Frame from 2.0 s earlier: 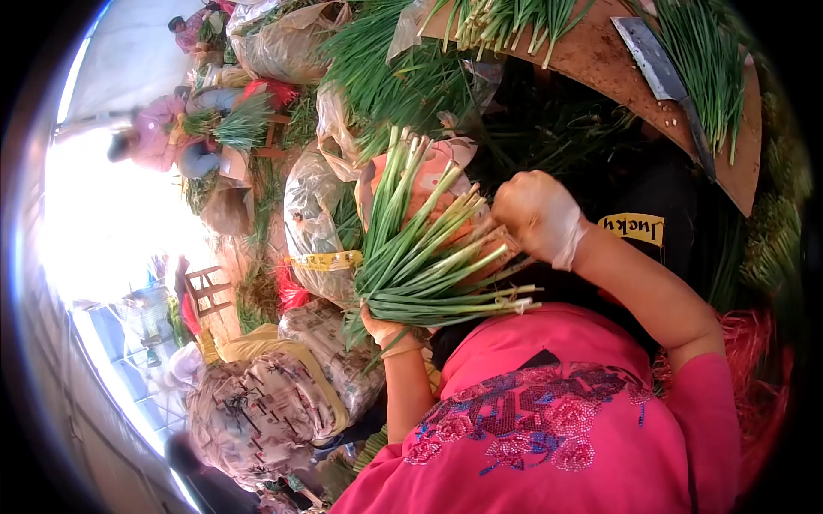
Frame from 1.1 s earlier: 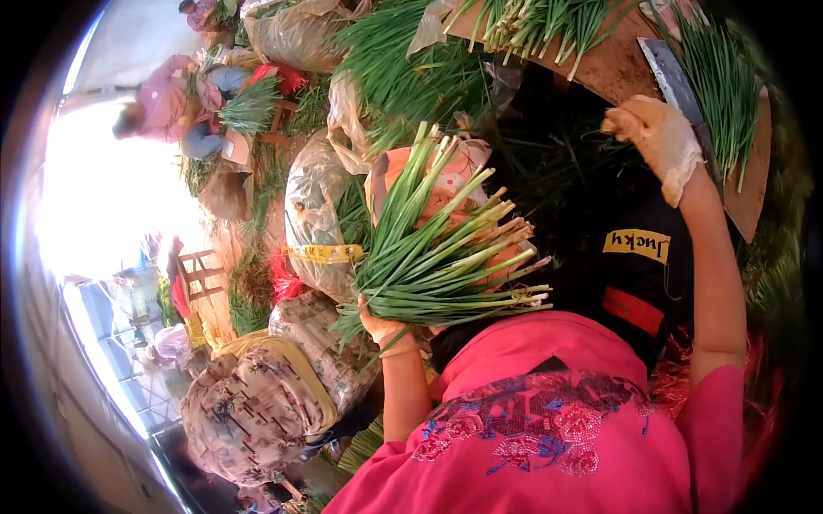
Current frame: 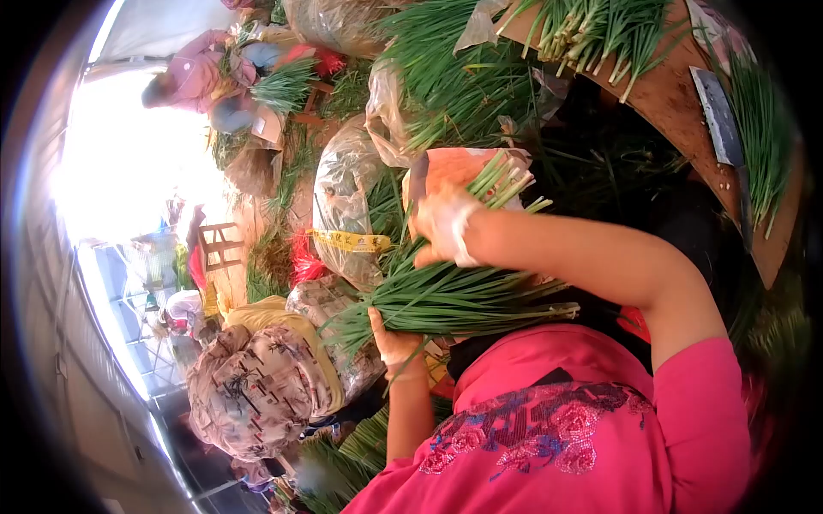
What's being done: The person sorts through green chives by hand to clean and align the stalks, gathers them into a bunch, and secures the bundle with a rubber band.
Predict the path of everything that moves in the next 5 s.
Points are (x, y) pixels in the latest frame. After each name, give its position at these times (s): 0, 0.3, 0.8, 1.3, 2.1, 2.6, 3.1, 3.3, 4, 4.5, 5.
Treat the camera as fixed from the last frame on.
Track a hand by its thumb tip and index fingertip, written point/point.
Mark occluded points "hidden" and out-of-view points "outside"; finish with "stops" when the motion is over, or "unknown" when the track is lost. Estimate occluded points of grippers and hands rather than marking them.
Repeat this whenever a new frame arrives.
bunch of green chives: (444, 285) (449, 282) (469, 278) (443, 305) (434, 315) (445, 306) (471, 304) (480, 304) (479, 308) (485, 305) (485, 303)
left hand: (370, 309)/(384, 287) (329, 363)/(328, 358) (486, 292)/(486, 243) (508, 331)/(518, 283) (513, 335)/(520, 290) (518, 335)/(531, 296) (511, 330)/(528, 300) (508, 283)/(498, 224) (520, 295)/(512, 238) (488, 283)/(505, 241) (479, 281)/(496, 241)
right hand: (421, 265)/(431, 231) (468, 327)/(447, 297) (506, 309)/(490, 282) (501, 250)/(480, 233) (434, 266)/(436, 261) (480, 250)/(482, 240) (553, 267)/(554, 248) (548, 256)/(544, 245) (539, 281)/(552, 273) (543, 279)/(536, 276) (560, 223)/(555, 222)

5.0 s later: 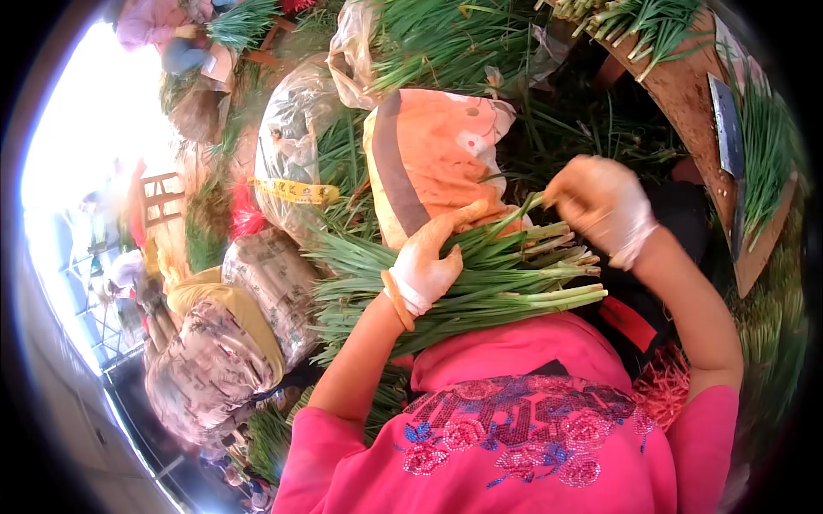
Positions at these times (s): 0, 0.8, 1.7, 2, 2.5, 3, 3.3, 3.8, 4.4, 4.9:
bunch of green chives: (457, 279) (457, 283) (460, 283) (463, 281) (471, 277) (470, 275) (466, 279) (475, 270) (473, 264) (468, 265)
left hand: (450, 251)/(475, 204) (487, 263)/(495, 207) (477, 268)/(492, 206) (491, 256)/(498, 220) (491, 254)/(494, 228) (486, 253)/(490, 226) (510, 304)/(527, 221) (480, 240)/(476, 221) (475, 231)/(468, 168) (481, 251)/(472, 172)
right hand: (564, 194)/(556, 192) (659, 148)/(652, 139) (571, 232)/(571, 223) (525, 237)/(517, 211) (554, 200)/(540, 188) (605, 188)/(601, 203) (559, 275)/(560, 266) (622, 195)/(620, 190) (597, 203)/(590, 196) (533, 219)/(545, 206)

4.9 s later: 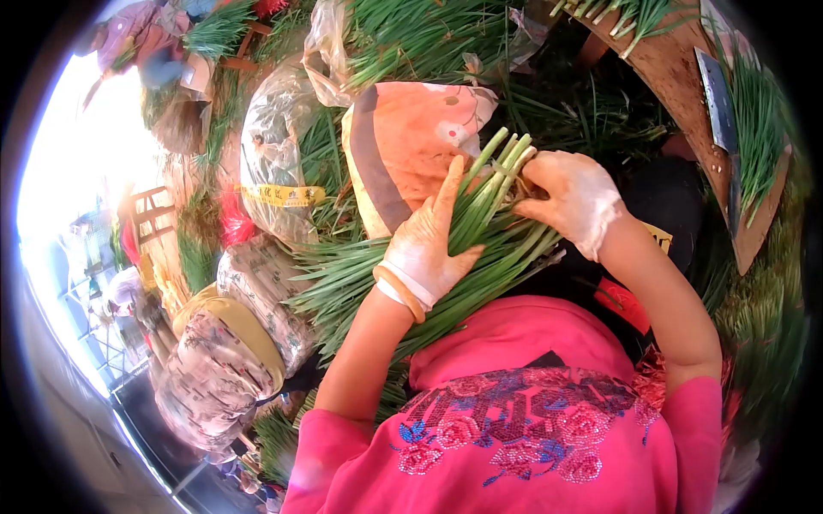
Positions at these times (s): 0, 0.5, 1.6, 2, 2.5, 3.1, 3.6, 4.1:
bunch of green chives: (457, 260) (453, 262) (449, 264) (458, 263) (455, 266) (449, 266) (442, 262) (437, 257)
left hand: (469, 244)/(453, 162) (457, 229)/(435, 154) (469, 242)/(431, 144) (476, 243)/(438, 146) (476, 252)/(425, 149) (435, 236)/(422, 164) (448, 235)/(423, 161) (401, 215)/(414, 168)
right hand: (521, 207)/(533, 192) (526, 230)/(534, 213) (504, 218)/(502, 206) (543, 193)/(551, 191) (522, 191)/(526, 198) (648, 122)/(639, 109) (467, 188)/(472, 192) (505, 130)/(500, 112)

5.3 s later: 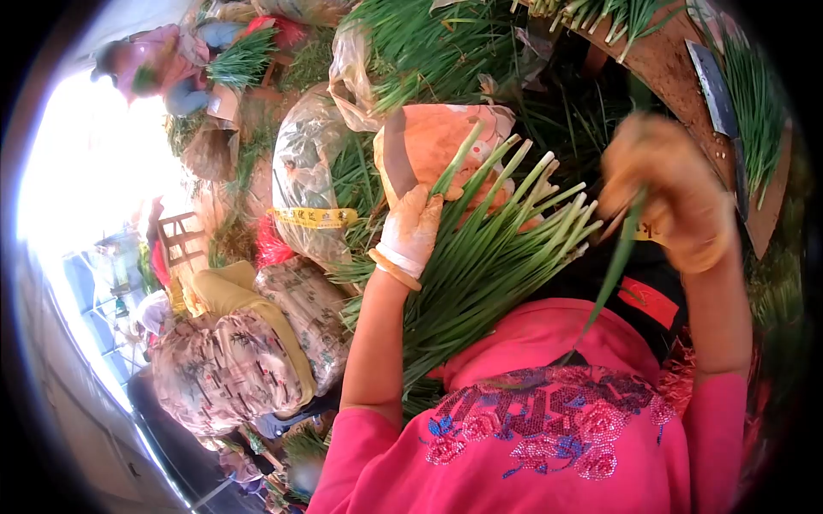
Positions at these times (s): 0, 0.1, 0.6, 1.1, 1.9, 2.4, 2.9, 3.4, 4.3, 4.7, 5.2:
bunch of green chives: (463, 257) (471, 257) (496, 244) (493, 228) (475, 218) (475, 210) (480, 207) (472, 208) (475, 215) (480, 218) (481, 217)
left hand: (438, 197)/(447, 195) (443, 199)/(449, 190) (505, 250)/(491, 163) (520, 270)/(491, 167) (505, 246)/(480, 172) (512, 248)/(487, 175) (516, 248)/(487, 172) (482, 240)/(448, 173) (459, 233)/(439, 182) (509, 248)/(458, 168) (484, 232)/(429, 175)
right hand: (615, 164)/(600, 173) (665, 96)/(641, 69) (579, 167)/(562, 153) (540, 190)/(536, 190) (578, 167)/(572, 172) (545, 147)/(545, 143) (538, 162)/(538, 157) (696, 96)/(679, 84) (599, 185)/(597, 167) (569, 166)/(563, 173) (548, 207)/(546, 198)

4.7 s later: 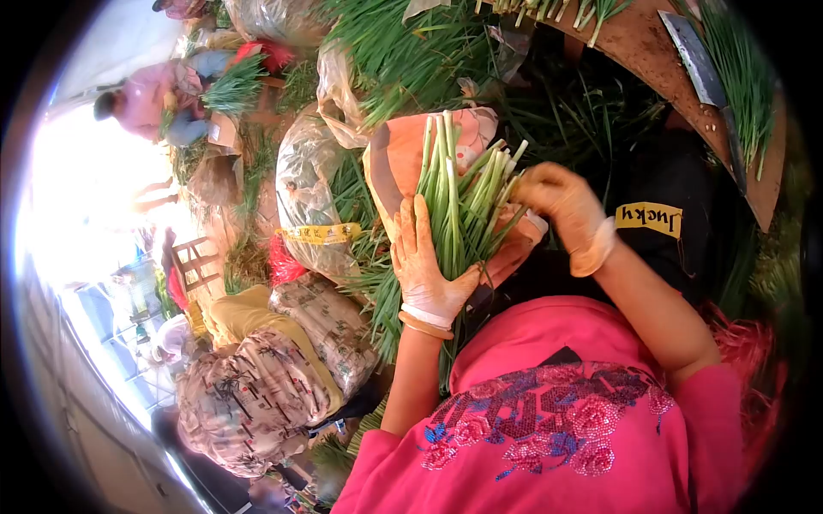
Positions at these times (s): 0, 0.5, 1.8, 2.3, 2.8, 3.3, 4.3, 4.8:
bunch of green chives: (444, 242) (443, 241) (433, 235) (435, 233) (444, 232) (447, 248) (465, 258) (457, 272)
left hand: (476, 265)/(417, 198) (446, 255)/(392, 206) (459, 256)/(398, 199) (463, 252)/(407, 201) (480, 267)/(424, 196) (434, 225)/(400, 163) (485, 188)/(491, 180) (475, 191)/(484, 191)
right hand: (521, 184)/(517, 190) (509, 222)/(508, 213) (575, 202)/(570, 182) (534, 118)/(511, 105) (465, 77)/(443, 80) (500, 217)/(491, 190) (558, 136)/(539, 133) (474, 250)/(475, 242)

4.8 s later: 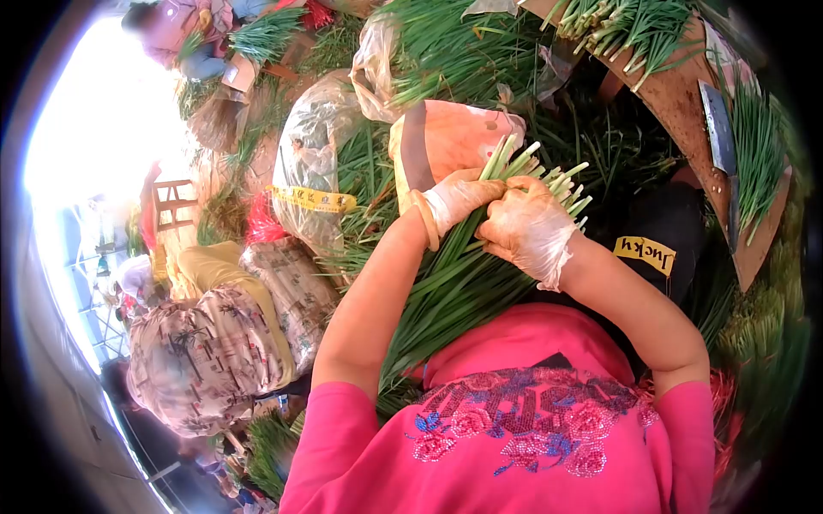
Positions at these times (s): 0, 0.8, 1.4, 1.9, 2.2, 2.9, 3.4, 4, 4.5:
bunch of green chives: (469, 263) (483, 253) (480, 247) (481, 249) (472, 247) (444, 281) (447, 290) (477, 243) (524, 58)
left hand: (507, 188)/(512, 191) (496, 186)/(507, 189) (490, 184)/(501, 187) (525, 226)/(515, 158) (500, 192)/(498, 166) (524, 242)/(499, 174) (384, 301)/(390, 286) (309, 290)/(293, 252) (311, 288)/(311, 267)
right hand: (494, 244)/(495, 237) (587, 95)/(585, 70) (597, 155)/(582, 139) (576, 164)/(533, 158) (515, 170)/(510, 142) (540, 156)/(512, 139) (565, 148)/(544, 115) (598, 144)/(582, 124) (723, 43)/(694, 22)

